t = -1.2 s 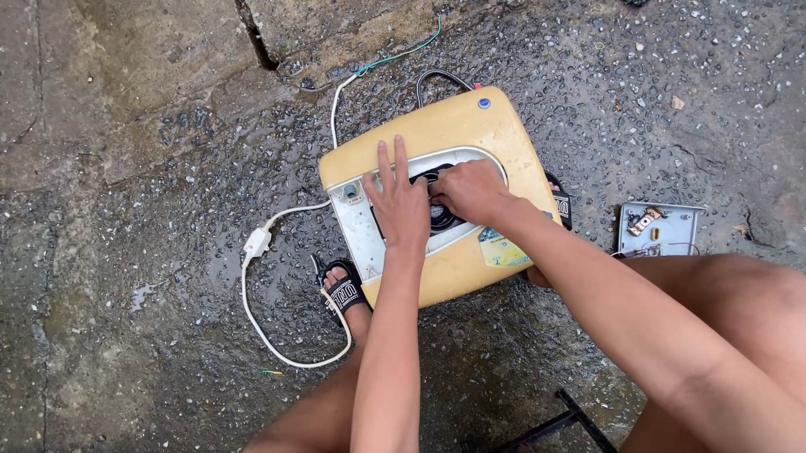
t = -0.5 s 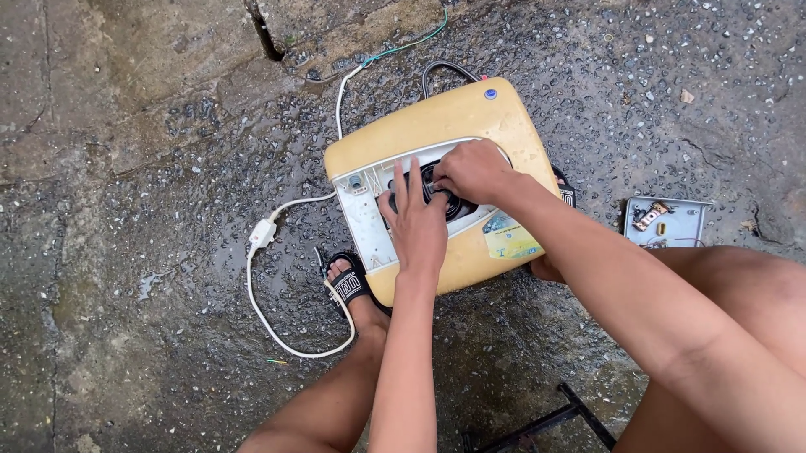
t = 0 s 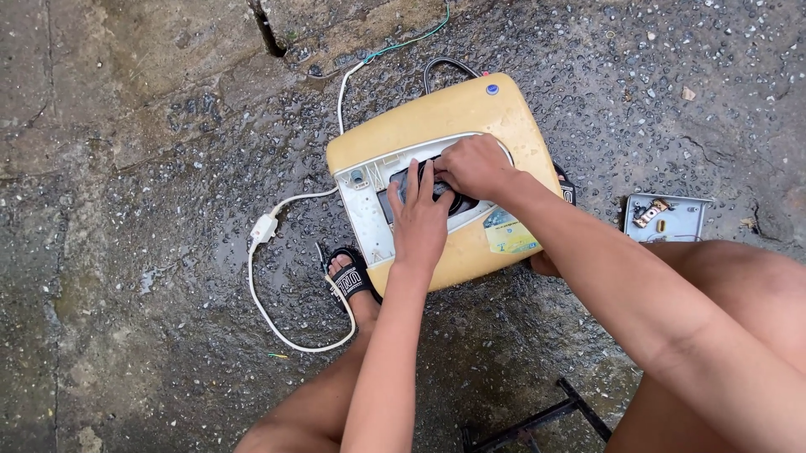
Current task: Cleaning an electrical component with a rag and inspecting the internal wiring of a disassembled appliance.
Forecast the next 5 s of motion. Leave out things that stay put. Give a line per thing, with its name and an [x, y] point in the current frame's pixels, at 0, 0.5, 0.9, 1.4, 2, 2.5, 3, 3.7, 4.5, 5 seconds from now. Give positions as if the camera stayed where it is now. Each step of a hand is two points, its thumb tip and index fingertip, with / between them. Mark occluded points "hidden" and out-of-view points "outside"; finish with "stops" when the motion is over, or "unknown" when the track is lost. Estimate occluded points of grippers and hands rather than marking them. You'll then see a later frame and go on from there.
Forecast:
left hand: [444, 204]/[448, 198] [440, 218]/[446, 192] [459, 209]/[449, 195] [422, 182]/[425, 177] [426, 183]/[425, 176] [428, 173]/[424, 173] stops
right hand: [443, 174]/[449, 175] [443, 173]/[452, 173] [442, 180]/[451, 179] [445, 186]/[453, 188] [464, 170]/[464, 164] [460, 181]/[466, 170] [459, 198]/[460, 192] [453, 194]/[460, 191] [461, 210]/[463, 208] [471, 196]/[464, 195]

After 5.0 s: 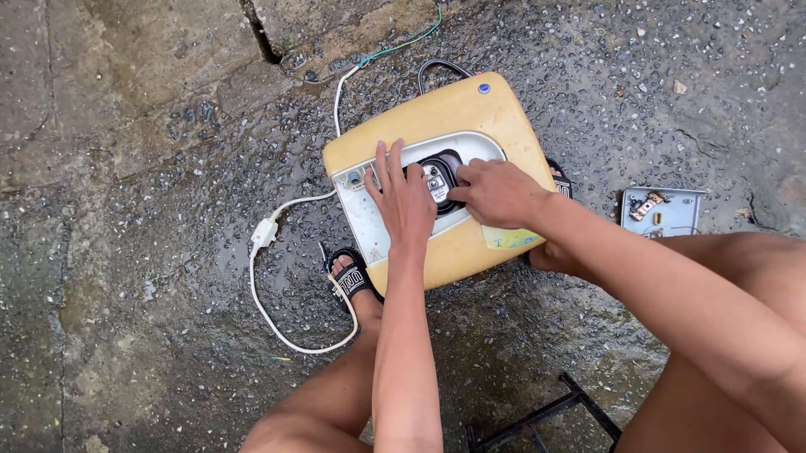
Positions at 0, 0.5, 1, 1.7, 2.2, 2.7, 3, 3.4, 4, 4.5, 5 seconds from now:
copper-colored metal bracket: [645, 206] [645, 206] [645, 206] [645, 206] [645, 206] [645, 206] [645, 206] [645, 206] [645, 206] [645, 206] [649, 189]
oval metal flange with black gasket: [435, 184] [435, 184] [435, 184] [439, 188] [437, 189] [439, 190] [437, 189] [430, 186] [420, 186] stops
left hand: [422, 175]/[419, 176] [424, 176]/[421, 176] [424, 175]/[421, 176] [428, 179]/[423, 181] [428, 182]/[424, 183] [430, 183]/[424, 182] [431, 182]/[424, 180] [420, 180]/[416, 179] [413, 181]/[408, 183] [412, 187]/[409, 185] [414, 192]/[410, 187]
right hand: [468, 198]/[462, 197] [470, 193]/[457, 200] [465, 204]/[451, 207] [457, 194]/[453, 187] [446, 191]/[444, 188] [444, 188]/[447, 191] [446, 189]/[447, 187] [574, 134]/[563, 120] [635, 308]/[637, 295] [628, 214]/[641, 211] [619, 209]/[648, 208]

